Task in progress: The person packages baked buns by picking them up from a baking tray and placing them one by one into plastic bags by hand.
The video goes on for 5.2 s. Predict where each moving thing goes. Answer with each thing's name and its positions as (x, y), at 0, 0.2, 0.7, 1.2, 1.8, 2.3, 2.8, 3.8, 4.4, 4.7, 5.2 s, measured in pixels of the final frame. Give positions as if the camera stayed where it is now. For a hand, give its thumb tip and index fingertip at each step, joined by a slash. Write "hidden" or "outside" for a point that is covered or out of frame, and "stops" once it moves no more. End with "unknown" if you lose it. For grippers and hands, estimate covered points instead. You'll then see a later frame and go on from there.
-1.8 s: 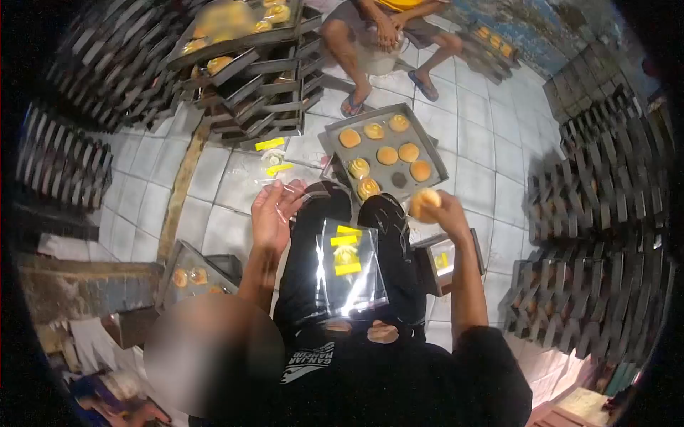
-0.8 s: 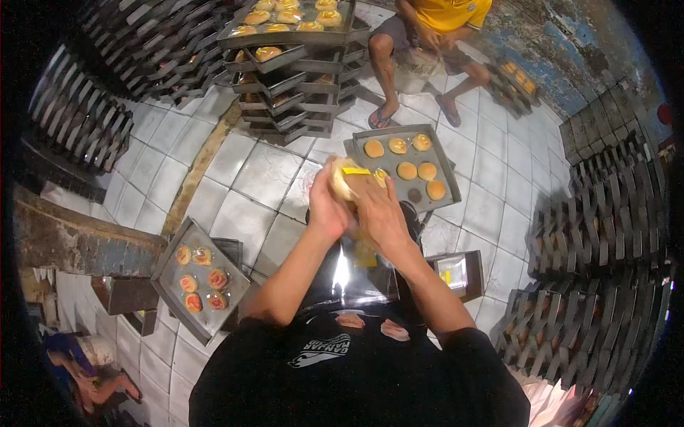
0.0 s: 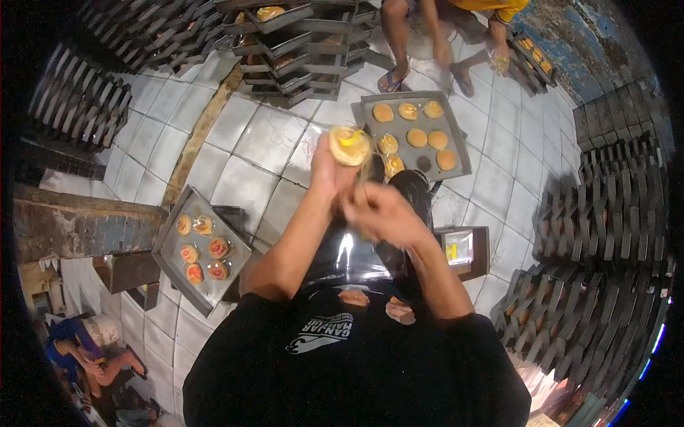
round golden bun: (348, 145) (342, 159) (363, 189) (356, 188) (417, 164) stops
round golden bun: (446, 159) (446, 159) (446, 159) (446, 159) (446, 159) (446, 159) (446, 159) (446, 132) (397, 178) (370, 156) (368, 143)
clear plastic bag with yellow label: (349, 152) (345, 165) (364, 186) (356, 188) (417, 164) stops
clear plastic bag with yellow label: hidden hidden hidden hidden (381, 220) (373, 239) (362, 126) (376, 123) (391, 138) (364, 146) (373, 145)
left hand: (322, 130)/(350, 127) (313, 144)/(343, 140) (351, 141)/(359, 146) (331, 176)/(336, 180) (364, 214)/(365, 206) (352, 236)/(364, 223) (362, 147)/(365, 144) (365, 128)/(369, 130) (382, 147)/(399, 151) (356, 166)/(365, 155) (362, 137)/(376, 134)
right hand: (349, 216)/(362, 213) (378, 197)/(386, 186) (390, 149)/(396, 158) (379, 195)/(373, 201) (425, 196)/(430, 180) (402, 238)/(413, 207) (437, 195)/(434, 193) (448, 140)/(447, 135) (404, 200)/(405, 178) (367, 195)/(367, 167) (376, 179)/(372, 159)

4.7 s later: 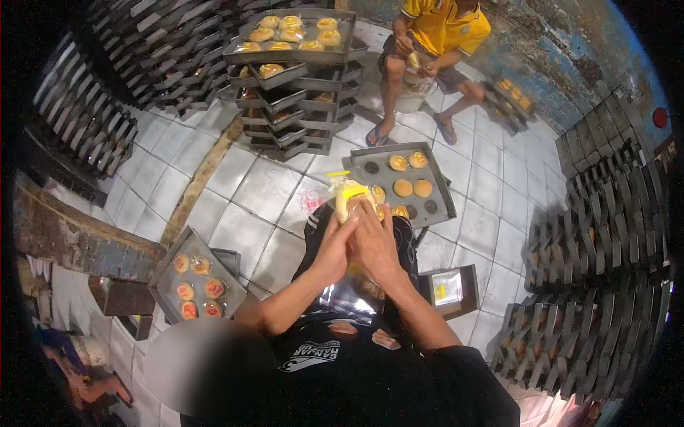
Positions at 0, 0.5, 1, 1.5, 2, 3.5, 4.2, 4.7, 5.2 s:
round golden bun: (353, 200) (353, 189) (329, 183) (344, 197) (322, 193) (359, 238) (412, 209) (427, 209) (427, 209)
clear plastic bag with yellow label: (348, 192) (358, 191) (331, 187) (344, 202) (324, 200) (360, 237) (411, 210) (427, 209) (427, 209)
clear plastic bag with yellow label: hidden hidden hidden hidden hidden hidden hidden (375, 258) (346, 188)
left hand: (342, 209)/(350, 200) (347, 185)/(359, 182) (296, 176)/(332, 169) (315, 184)/(340, 179) (300, 181)/(323, 175) (333, 186)/(340, 194) (355, 221)/(350, 202) (363, 259)/(362, 239) (343, 197)/(347, 205)
right hand: (351, 234)/(351, 210) (359, 220)/(355, 203) (345, 242)/(350, 239) (339, 238)/(352, 242) (350, 275)/(358, 271) (377, 188)/(379, 203) (417, 211)/(429, 201) (387, 269)/(385, 260) (418, 240)/(414, 240)

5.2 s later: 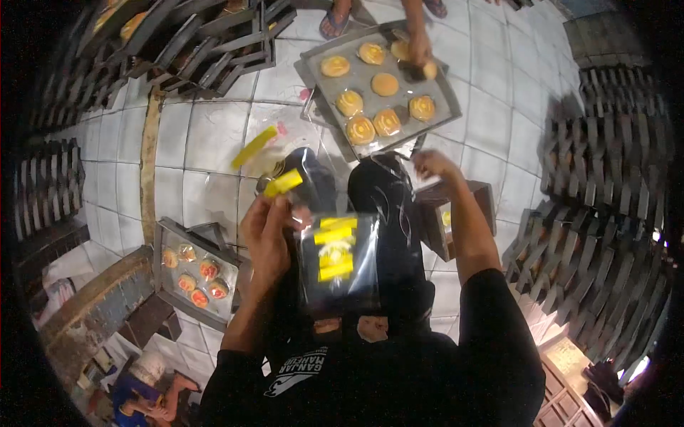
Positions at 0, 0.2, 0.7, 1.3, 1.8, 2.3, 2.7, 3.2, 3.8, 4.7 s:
round golden bun: (385, 84) (385, 84) (374, 92) (337, 289) (278, 254) (277, 195) (276, 290) (294, 268) (352, 153) (423, 232)
clear plastic bag with yellow label: (278, 171) (280, 151) (268, 150) (278, 172) (260, 234) (268, 228) (276, 290) (293, 265) (352, 153) (423, 232)
left hand: (275, 195)/(288, 200) (278, 189)/(283, 193) (266, 189)/(271, 187) (275, 174)/(288, 173) (263, 238)/(287, 209) (227, 194)/(286, 166) (241, 247)/(287, 230) (234, 197)/(257, 199) (257, 195)/(266, 186) (317, 302)/(322, 293)
right hand: (416, 165)/(412, 164) (395, 108)/(394, 113) (368, 94)/(378, 78) (346, 288)/(353, 272) (303, 282)/(282, 262) (294, 299)/(290, 291) (304, 307)/(302, 302) (302, 225)/(326, 230) (389, 185)/(387, 179) (369, 310)/(391, 291)

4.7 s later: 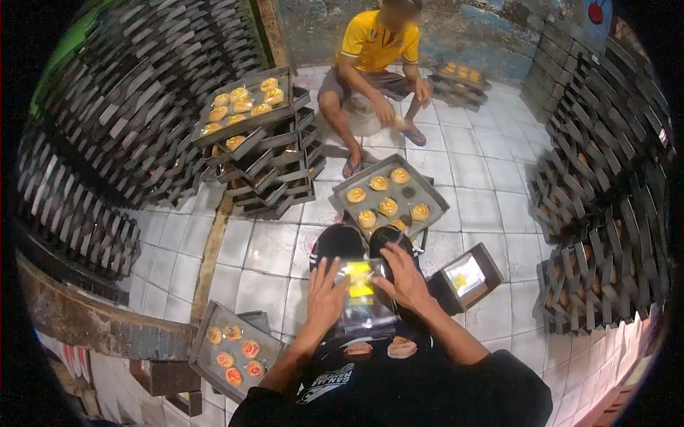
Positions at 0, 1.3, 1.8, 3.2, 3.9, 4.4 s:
round golden bun: hidden (401, 254) (378, 223) (321, 223) (360, 258) (367, 258)
clear plastic bag with yellow label: (360, 288) (276, 253) (310, 220) (323, 226) (359, 255) (367, 258)
left hand: (346, 290)/(349, 277) (325, 216)/(324, 217) (322, 204)/(328, 207) (286, 215)/(310, 206) (308, 210)/(320, 215) (326, 240)/(332, 245)
right hand: (379, 278)/(385, 251) (400, 227)/(410, 227) (379, 193)/(379, 185) (339, 294)/(343, 287) (341, 210)/(346, 219) (357, 238)/(358, 234)

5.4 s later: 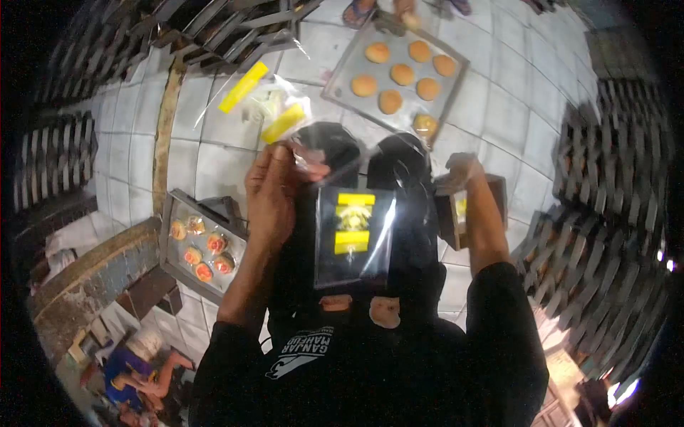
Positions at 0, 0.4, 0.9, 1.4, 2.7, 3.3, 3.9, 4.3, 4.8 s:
round golden bun: (390, 101) (388, 97) (393, 90) (390, 195) (316, 128) (286, 148) (341, 190) (334, 173) (404, 114)
clear plastic bag with yellow label: (273, 112) (258, 189) (278, 131) (349, 104) (323, 123) (302, 141) (345, 175) (337, 167) (404, 113)
left hand: (287, 150)/(303, 153) (297, 146)/(307, 150) (290, 121)/(305, 119) (336, 149)/(357, 144) (244, 155)/(298, 131) (229, 182)/(274, 162) (266, 184)/(285, 187) (282, 214)/(292, 216) (320, 208)/(313, 181)
right hand: (441, 151)/(442, 144) (388, 104)/(389, 100) (397, 88)/(398, 86) (387, 228)/(395, 218) (299, 280)/(314, 277) (332, 327)/(336, 308) (341, 209)/(355, 198) (363, 226)/(368, 241) (404, 165)/(431, 135)

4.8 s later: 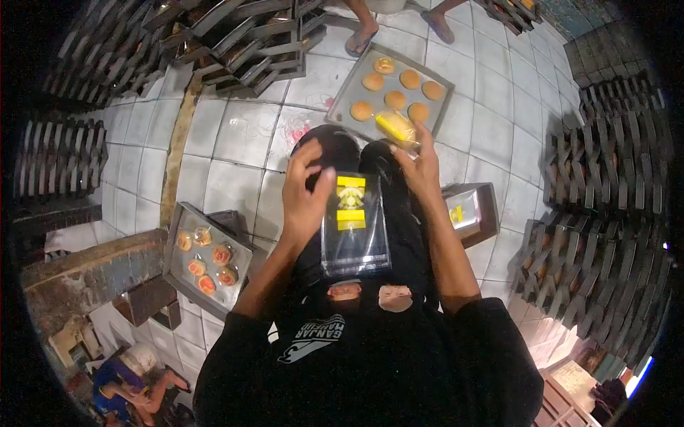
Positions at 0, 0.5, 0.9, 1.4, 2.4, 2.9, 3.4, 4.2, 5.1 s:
round golden bun: (361, 111) (361, 111) (361, 111) (361, 111) (373, 104) (419, 125) (342, 176) (308, 154) (299, 144)
clear plastic bag with yellow label: hidden (372, 231) (386, 205) (313, 118) (303, 113) (286, 125) (325, 136) (304, 149) (296, 155)
left hand: (332, 178)/(327, 157) (355, 233)/(359, 220) (337, 235)/(337, 207) (302, 144)/(314, 142) (297, 123)/(308, 128) (274, 134)/(284, 130) (320, 141)/(345, 137) (273, 142)/(308, 121) (255, 147)/(298, 119)
right hand: (396, 153)/(416, 130) (402, 235)/(398, 219) (408, 187)/(408, 180) (434, 189)/(439, 185) (373, 109)/(377, 101) (428, 147)/(421, 112) (359, 199)/(351, 179) (326, 186)/(322, 165) (330, 208)/(334, 200)

